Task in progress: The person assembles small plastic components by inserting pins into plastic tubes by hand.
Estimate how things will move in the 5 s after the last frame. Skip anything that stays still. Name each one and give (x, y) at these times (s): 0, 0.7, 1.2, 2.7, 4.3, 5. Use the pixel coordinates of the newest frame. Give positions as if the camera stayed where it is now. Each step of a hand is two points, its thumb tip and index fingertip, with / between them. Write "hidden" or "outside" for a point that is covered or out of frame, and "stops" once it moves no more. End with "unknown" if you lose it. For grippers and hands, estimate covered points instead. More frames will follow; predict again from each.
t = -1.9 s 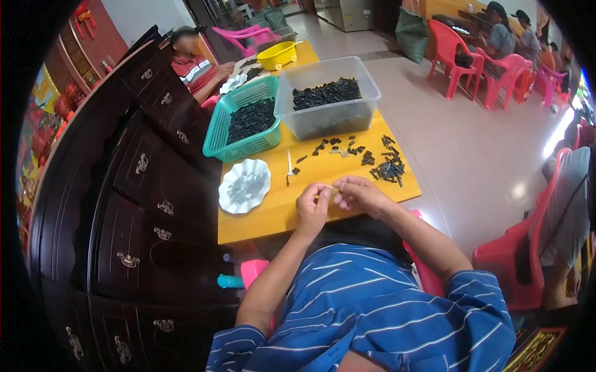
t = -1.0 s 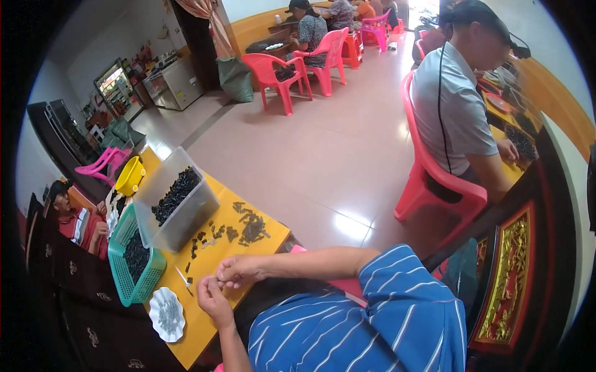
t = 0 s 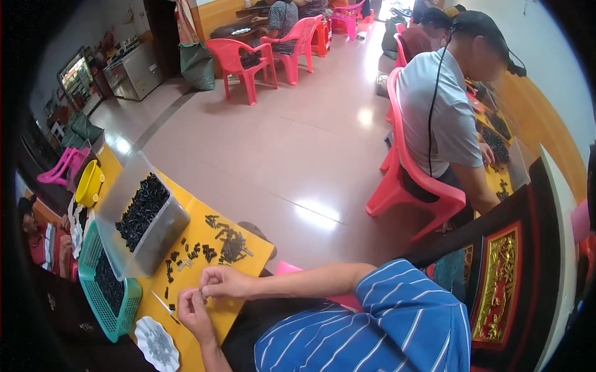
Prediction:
small black plastic tube: (202, 293) (212, 309) hidden (187, 297) stops
left hand: (196, 292)/(199, 295) (208, 307)/(209, 310) (180, 304)/(178, 298) (175, 295)/(172, 293) (185, 299)/(174, 282) (189, 294)/(179, 284)
right hand: (204, 292)/(204, 289) (215, 308)/(215, 305) (194, 315)/(196, 315) (188, 295)/(188, 294) (189, 294)/(186, 294) (188, 284)/(187, 295)

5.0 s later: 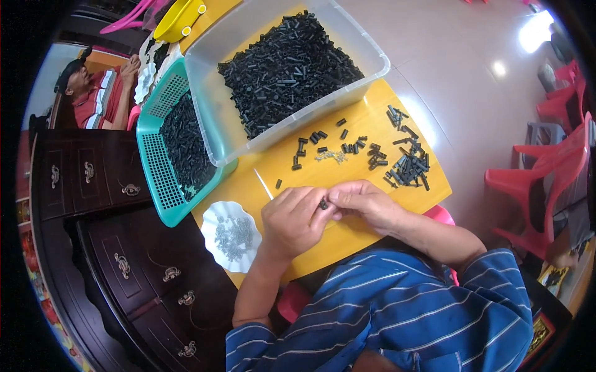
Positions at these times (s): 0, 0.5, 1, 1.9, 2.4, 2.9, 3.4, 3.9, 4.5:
small metal pin: hidden hidden hidden hidden (308, 184) (318, 218) (312, 233) stops
left hand: (327, 205)/(323, 192) (331, 222)/(328, 202) (227, 196)/(218, 181) (319, 167)/(318, 161) (305, 191)/(301, 188) (318, 225)/(314, 221) (310, 240)/(307, 238) (308, 233)/(314, 235) (308, 234)/(315, 239)
right hand: (333, 192)/(320, 203) (333, 208)/(325, 216) (324, 228)/(314, 226) (322, 228)/(315, 225) (324, 213)/(322, 216) (321, 216)/(324, 225) (315, 230)/(317, 231) (316, 228)/(317, 228) (319, 233)/(319, 229)

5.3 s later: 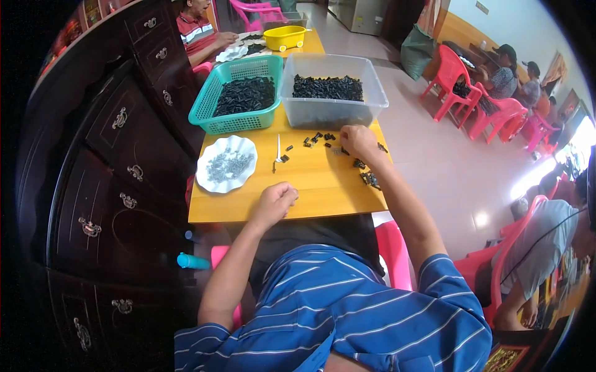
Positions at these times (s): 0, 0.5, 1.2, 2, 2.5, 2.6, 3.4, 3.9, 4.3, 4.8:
small black plastic tube: hidden hidden hidden hidden hidden (357, 138) (309, 193) (307, 193) (298, 189) (295, 186)
right hand: (344, 136)/(344, 135) (360, 145)/(359, 142) (355, 150)/(355, 145) (357, 144)/(360, 142) (357, 142)/(359, 141) (359, 140)/(360, 139) (314, 196)/(314, 194) (312, 196)/(311, 194) (347, 159)/(348, 156) (357, 148)/(361, 145)

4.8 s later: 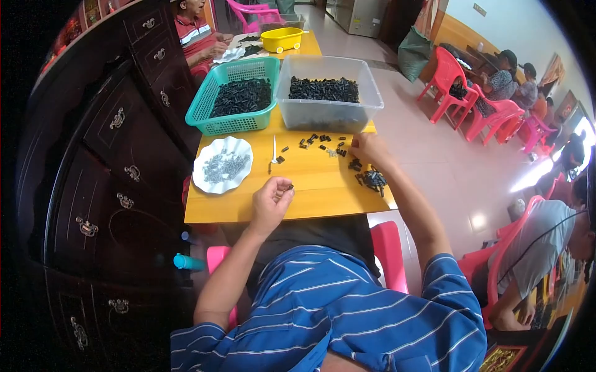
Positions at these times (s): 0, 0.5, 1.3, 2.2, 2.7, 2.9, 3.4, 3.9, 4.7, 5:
small black plastic tube: (291, 187) (292, 187) (303, 195) (305, 201) (303, 202) (303, 197) (301, 199) (303, 201) (306, 202) hidden
left hand: (292, 191)/(290, 183) (291, 190)/(293, 185) (298, 195)/(300, 193) (298, 197)/(301, 197) (299, 199)/(302, 196) (302, 202)/(303, 188) (303, 205)/(303, 189) (305, 206)/(304, 190) (308, 205)/(306, 192) (296, 196)/(292, 192)
right hand: (353, 149)/(357, 146) (348, 147)/(349, 147) (311, 196)/(312, 195) (308, 197)/(308, 199) (310, 199)/(307, 206) (310, 196)/(306, 201) (308, 197)/(301, 201) (309, 195)/(300, 202) (310, 195)/(304, 202) (298, 168)/(300, 170)

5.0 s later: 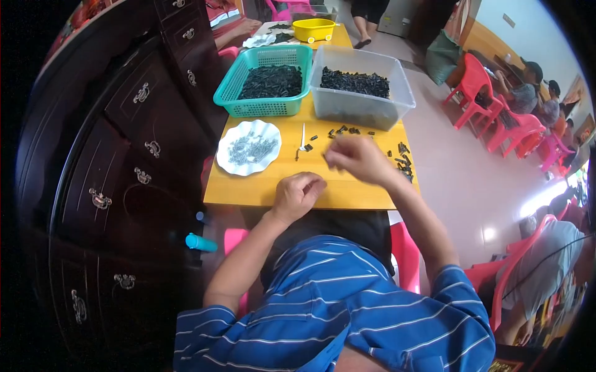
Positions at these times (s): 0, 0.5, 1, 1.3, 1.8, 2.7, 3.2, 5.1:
small black plastic tube: hidden hidden hidden (369, 145) (367, 144) (329, 188) (331, 188) (315, 176)
right hand: (330, 157)/(332, 159) (352, 112)/(352, 108) (374, 146)/(375, 141) (372, 148)/(375, 144) (368, 152)/(371, 150) (335, 186)/(332, 190) (332, 182)/(329, 189) (363, 135)/(363, 133)

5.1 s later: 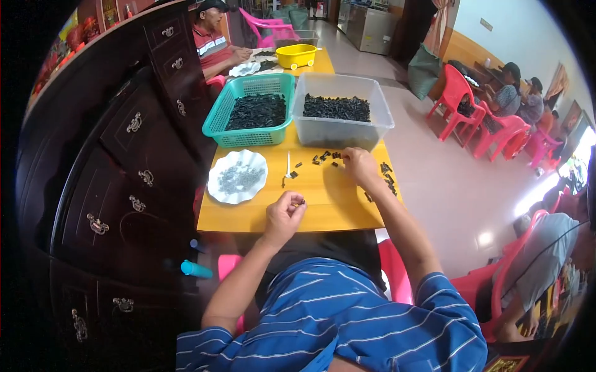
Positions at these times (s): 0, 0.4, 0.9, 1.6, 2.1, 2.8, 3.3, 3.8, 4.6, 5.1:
small black plastic tube: (301, 203) (306, 204) (308, 207) (307, 207) (305, 205) (307, 205) (308, 209) (308, 208) (311, 214) (309, 209)
left hand: (305, 205)/(303, 198) (307, 207)/(306, 203) (309, 210)/(309, 205) (308, 211)/(307, 205) (306, 210)/(305, 204) (308, 209)/(308, 204) (309, 212)/(308, 208) stops
right hand: (345, 159)/(346, 157) (348, 159)/(348, 158) (357, 158)/(357, 156) (346, 155)/(345, 155) (346, 153)/(348, 152) (316, 204)/(316, 204) (314, 207)/(314, 207) (315, 207)/(315, 207) (314, 214)/(318, 213) (356, 171)/(358, 169)

